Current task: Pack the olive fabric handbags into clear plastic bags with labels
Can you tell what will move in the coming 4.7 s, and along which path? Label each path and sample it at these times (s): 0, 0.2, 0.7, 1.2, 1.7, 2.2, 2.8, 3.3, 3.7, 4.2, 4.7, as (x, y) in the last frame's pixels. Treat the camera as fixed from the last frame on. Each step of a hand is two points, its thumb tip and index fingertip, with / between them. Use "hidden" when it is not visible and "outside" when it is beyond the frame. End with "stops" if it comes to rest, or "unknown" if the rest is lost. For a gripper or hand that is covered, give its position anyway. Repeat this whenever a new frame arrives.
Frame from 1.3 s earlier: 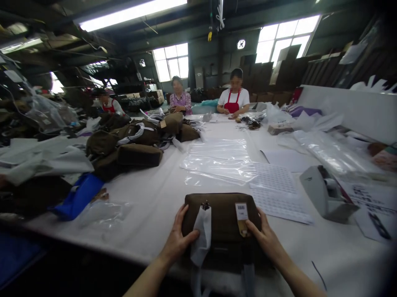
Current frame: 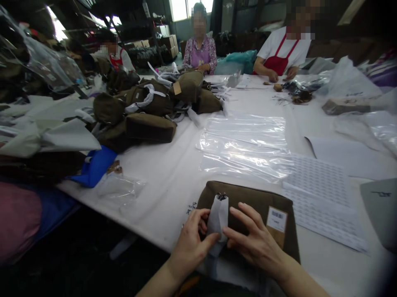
olive fabric handbag: (245, 224) (247, 223) (247, 225) (241, 220) (238, 223) (237, 223) (235, 215) (233, 219) (230, 226) (225, 223) (220, 214)
left hand: (216, 234)/(211, 214) (216, 230)/(214, 215) (226, 239)/(220, 230) (235, 255)/(241, 245) (232, 220)/(242, 202) (229, 211)/(239, 195) (228, 212)/(239, 198) (225, 206)/(227, 186) (221, 183)/(225, 182) (265, 208)/(259, 209) (232, 166)/(229, 171)
right hand: (233, 238)/(224, 230) (221, 231)/(220, 229) (215, 203)/(216, 205) (218, 216)/(219, 216) (255, 221)/(260, 199) (263, 261)/(248, 247) (263, 249)/(267, 259) (270, 217)/(265, 203) (270, 216)/(267, 202) (278, 215)/(272, 204) (278, 215)/(273, 204)

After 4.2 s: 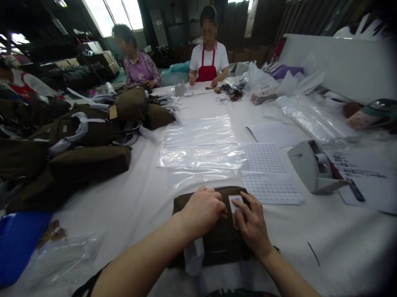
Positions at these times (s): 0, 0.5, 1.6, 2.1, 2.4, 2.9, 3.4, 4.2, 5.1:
olive fabric handbag: (213, 229) (210, 227) (199, 202) stops
clear plastic bag: (202, 163) (202, 163) (204, 163) (207, 163) (202, 163) (193, 163) (190, 173) (171, 185) (191, 159)
left hand: (225, 213)/(221, 215) (182, 186)/(181, 193) (184, 183)/(183, 184) (189, 136)/(187, 134) (186, 114)/(185, 116) (191, 176)/(190, 177) (177, 170)/(175, 169) (145, 176)/(142, 180) (164, 177)/(167, 182)
right hand: (239, 210)/(233, 201) (239, 211)/(234, 202) (227, 173)/(225, 176) unknown

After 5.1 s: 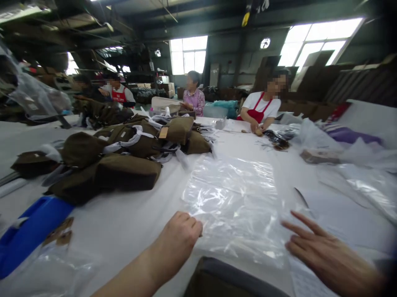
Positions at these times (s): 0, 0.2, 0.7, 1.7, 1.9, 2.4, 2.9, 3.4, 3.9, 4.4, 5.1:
olive fabric handbag: (233, 282) (233, 282) (233, 282) outside outside outside outside outside outside outside outside
clear plastic bag: (236, 223) (243, 234) (246, 234) (250, 288) (254, 295) outside outside outside outside outside outside
left hand: (196, 234)/(199, 242) (213, 258)/(206, 254) (185, 222)/(178, 232) outside/(162, 287) (186, 292)/(178, 269) outside unknown
right hand: (301, 247)/(294, 259) (300, 290)/outside (330, 280)/outside outside outside outside outside outside outside outside outside

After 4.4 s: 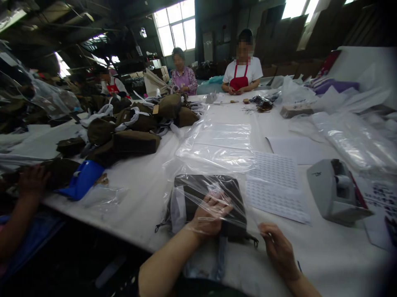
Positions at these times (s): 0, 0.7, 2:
olive fabric handbag: (208, 206) (205, 207) (194, 199)
clear plastic bag: (208, 194) (204, 197) (194, 203)
left hand: (225, 215)/(233, 208) (240, 237)/(244, 216) (157, 240)/(146, 237)
right hand: (262, 233)/(260, 233) (252, 229)/(251, 231) (170, 266)/(164, 262)

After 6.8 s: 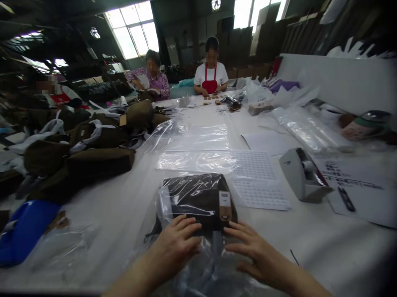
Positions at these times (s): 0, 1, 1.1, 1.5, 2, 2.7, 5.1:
olive fabric handbag: (194, 202) (196, 194) (196, 194) (196, 194) (196, 194) (197, 210) (194, 208)
clear plastic bag: (194, 210) (197, 192) (197, 192) (197, 192) (197, 192) (195, 215) (196, 195)
small white label sticker: hidden hidden hidden hidden (263, 184) (175, 179) hidden
left hand: (197, 250)/(206, 242) (261, 178)/(259, 179) (264, 178)/(263, 177) (270, 182)/(265, 177) (260, 181)/(261, 179) (163, 207)/(165, 198) (105, 189)/(117, 179)
right hand: (245, 258)/(234, 244) (275, 191)/(274, 191) (266, 186)/(269, 185) (266, 186)/(267, 187) (265, 189)/(264, 191) (176, 178)/(180, 182) (254, 187)/(252, 177)

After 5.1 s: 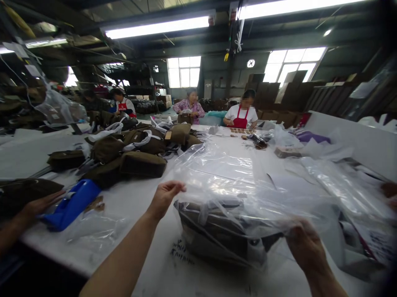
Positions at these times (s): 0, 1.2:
olive fabric handbag: (226, 231) (217, 206)
clear plastic bag: (230, 219) (220, 218)
left hand: (180, 188)/(182, 183) (175, 234)/(174, 241)
right hand: (299, 226)/(294, 217) (290, 253)/(286, 262)

